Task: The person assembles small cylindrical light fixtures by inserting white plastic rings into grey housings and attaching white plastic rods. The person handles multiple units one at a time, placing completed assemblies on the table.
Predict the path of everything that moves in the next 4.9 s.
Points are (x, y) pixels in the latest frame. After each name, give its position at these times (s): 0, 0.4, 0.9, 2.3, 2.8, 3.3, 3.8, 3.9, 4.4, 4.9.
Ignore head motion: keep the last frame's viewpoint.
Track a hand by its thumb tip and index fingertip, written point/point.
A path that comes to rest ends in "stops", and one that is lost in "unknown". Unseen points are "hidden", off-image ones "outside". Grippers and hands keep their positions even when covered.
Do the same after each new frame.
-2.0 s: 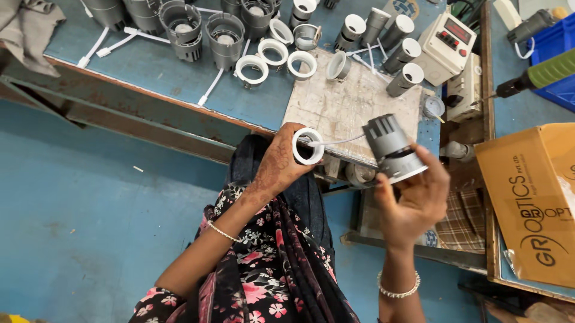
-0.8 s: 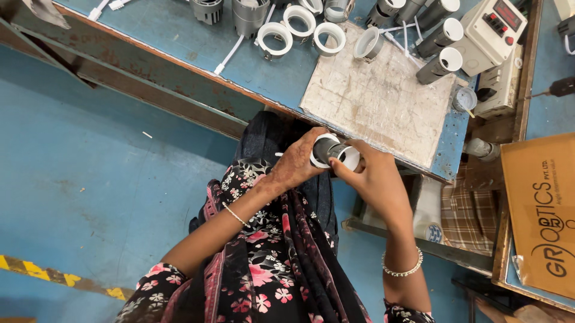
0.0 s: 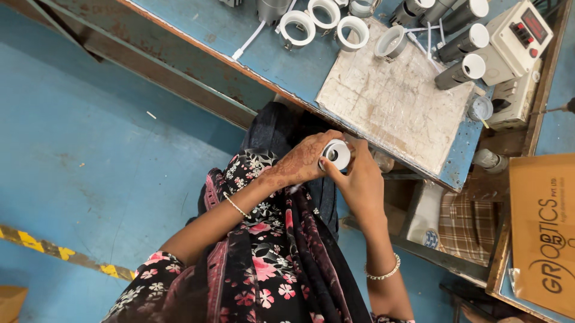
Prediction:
grey cylindrical light fixture with white face and cable: (334, 155) (331, 158) (317, 167) (288, 211) (286, 208) (275, 212) (276, 214) (277, 214) (279, 206) (277, 207)
white plastic mounting ring: (332, 154) (329, 157) (317, 165) (289, 210) (286, 206) (276, 210) (277, 213) (278, 212) (278, 203) (276, 204)
left hand: (338, 168)/(342, 138) (339, 170)/(340, 138) (310, 173)/(309, 156) (284, 209)/(282, 199) (284, 206)/(280, 197) (272, 211)/(273, 200) (275, 213)/(275, 202) (275, 212)/(276, 202) (276, 203)/(273, 197) (267, 200)/(271, 198)
right hand: (322, 160)/(348, 150) (334, 156)/(348, 154) (326, 170)/(331, 169) (295, 221)/(302, 219) (292, 215)/(298, 201) (284, 214)/(288, 207) (284, 218)/(288, 209) (285, 217)/(289, 208) (272, 218)/(285, 194) (279, 213)/(286, 196)

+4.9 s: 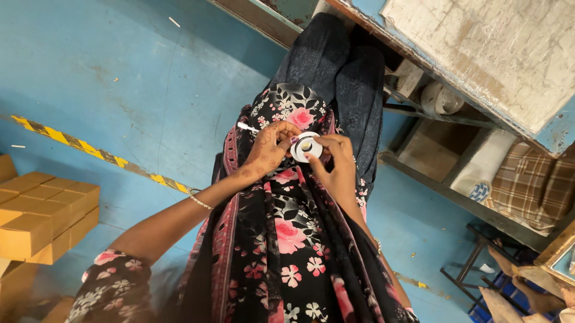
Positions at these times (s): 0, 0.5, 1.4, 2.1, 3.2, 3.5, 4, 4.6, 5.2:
grey cylindrical light fixture with white face and cable: (306, 149) (307, 160) (305, 161) (305, 161) (312, 151) (322, 143) (318, 143) (321, 148) (322, 150)
white plastic mounting ring: (305, 145) (307, 157) (305, 155) (306, 155) (310, 148) (318, 143) (321, 142) (325, 148) (326, 150)
left hand: (296, 139)/(300, 136) (305, 158)/(302, 148) (301, 153)/(301, 147) (302, 154)/(301, 147) (311, 145)/(307, 136) (307, 166)/(315, 127) (319, 163)/(321, 126) (322, 175)/(325, 132) (321, 179)/(319, 131)
right hand: (308, 158)/(319, 139) (315, 157)/(317, 149) (315, 157)/(319, 150) (317, 158)/(319, 150) (304, 166)/(316, 133) (317, 153)/(328, 132) (323, 157)/(329, 128) (332, 163)/(331, 131) (337, 159)/(337, 135)

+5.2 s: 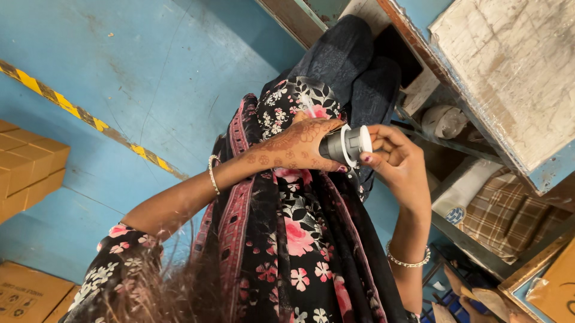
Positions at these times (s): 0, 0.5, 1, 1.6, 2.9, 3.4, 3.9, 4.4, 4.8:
grey cylindrical light fixture with white face and cable: (345, 144) (344, 147) (339, 152) (330, 141) (304, 139) (303, 138) (306, 132) (307, 116) (336, 118)
white plastic mounting ring: (347, 145) (345, 148) (340, 153) (330, 140) (305, 139) (304, 135) (307, 128) (306, 115) (332, 116)
left hand: (338, 174)/(341, 125) (337, 175)/(346, 138) (336, 176)/(348, 142) (326, 152)/(335, 117) (302, 141)/(302, 128) (294, 133)/(298, 126) (305, 128)/(304, 115) (312, 137)/(314, 98) (336, 142)/(348, 102)
right hand: (362, 156)/(364, 132) (354, 170)/(359, 130) (347, 172)/(353, 141) (341, 142)/(342, 134) (313, 141)/(318, 132) (312, 139)/(318, 130) (316, 129)/(322, 122) (317, 120)/(321, 100) (342, 145)/(347, 99)

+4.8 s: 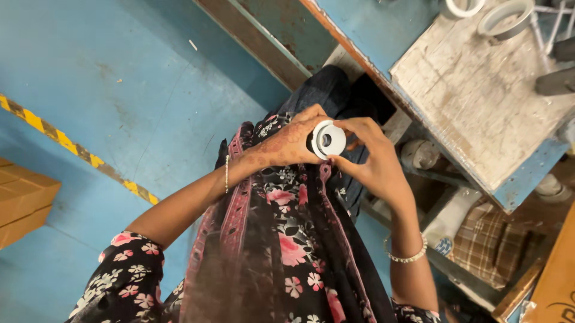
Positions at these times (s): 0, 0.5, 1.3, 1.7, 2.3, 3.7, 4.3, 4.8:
grey cylindrical light fixture with white face and cable: (327, 140) (341, 147) (355, 155) (357, 155) (358, 166) (359, 160) stops
white plastic mounting ring: (323, 140) (341, 148) (350, 159) (353, 158) (357, 168) stops
left hand: (327, 162)/(336, 129) (343, 177)/(344, 146) (348, 193)/(358, 157) (354, 190)/(355, 157) (361, 199)/(361, 165) (354, 198)/(366, 153) (354, 196)/(367, 159) (350, 198)/(371, 159)
right hand: (332, 160)/(335, 124) (357, 169)/(352, 133) (369, 174)/(365, 138) (377, 173)/(369, 130) (379, 186)/(370, 142) (380, 181)/(373, 138) (378, 178)/(372, 139) (375, 182)/(372, 141)

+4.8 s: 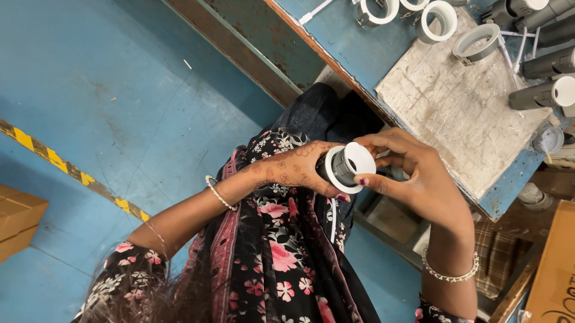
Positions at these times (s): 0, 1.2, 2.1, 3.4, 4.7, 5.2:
grey cylindrical light fixture with white face and cable: (347, 165) (313, 150) (286, 169) stops
white plastic mounting ring: (343, 170) (314, 150) (286, 169) stops
left hand: (339, 201)/(357, 165) (315, 166)/(320, 136) (279, 172)/(276, 162) (281, 179)/(280, 171) (276, 173)/(280, 166) (277, 172)/(282, 166)
right hand: (360, 183)/(356, 146) (328, 154)/(330, 153) (295, 177)/(297, 174) (289, 183)/(296, 171) (288, 178)/(291, 167) (290, 177)/(293, 170)

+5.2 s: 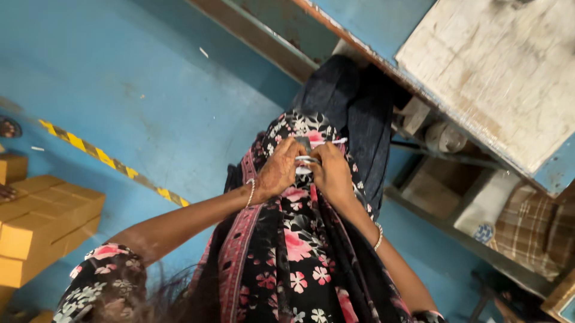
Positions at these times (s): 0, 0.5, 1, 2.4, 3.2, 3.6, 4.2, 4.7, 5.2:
grey cylindrical light fixture with white face and cable: (304, 154) (304, 158) (305, 159) (302, 157) (304, 160) (302, 150) (309, 148) (310, 146) (313, 145)
white plastic mounting ring: (305, 161) (305, 164) (305, 159) (304, 165) (305, 158) (303, 150) (310, 154) (311, 152) (314, 146)
left hand: (298, 161)/(302, 154) (299, 168)/(304, 158) (293, 154)/(300, 151) (298, 164)/(301, 159) (299, 157)/(302, 150) (294, 144)/(295, 137) (304, 157)/(298, 150) (301, 151)/(299, 145) (310, 145)/(314, 138)
right hand: (312, 165)/(315, 158) (313, 169)/(315, 159) (311, 166)/(318, 155) (308, 166)/(312, 160) (310, 157)/(313, 150) (311, 154)/(320, 150) (320, 157)/(325, 153) (321, 154)/(326, 150) (321, 150)/(323, 140)

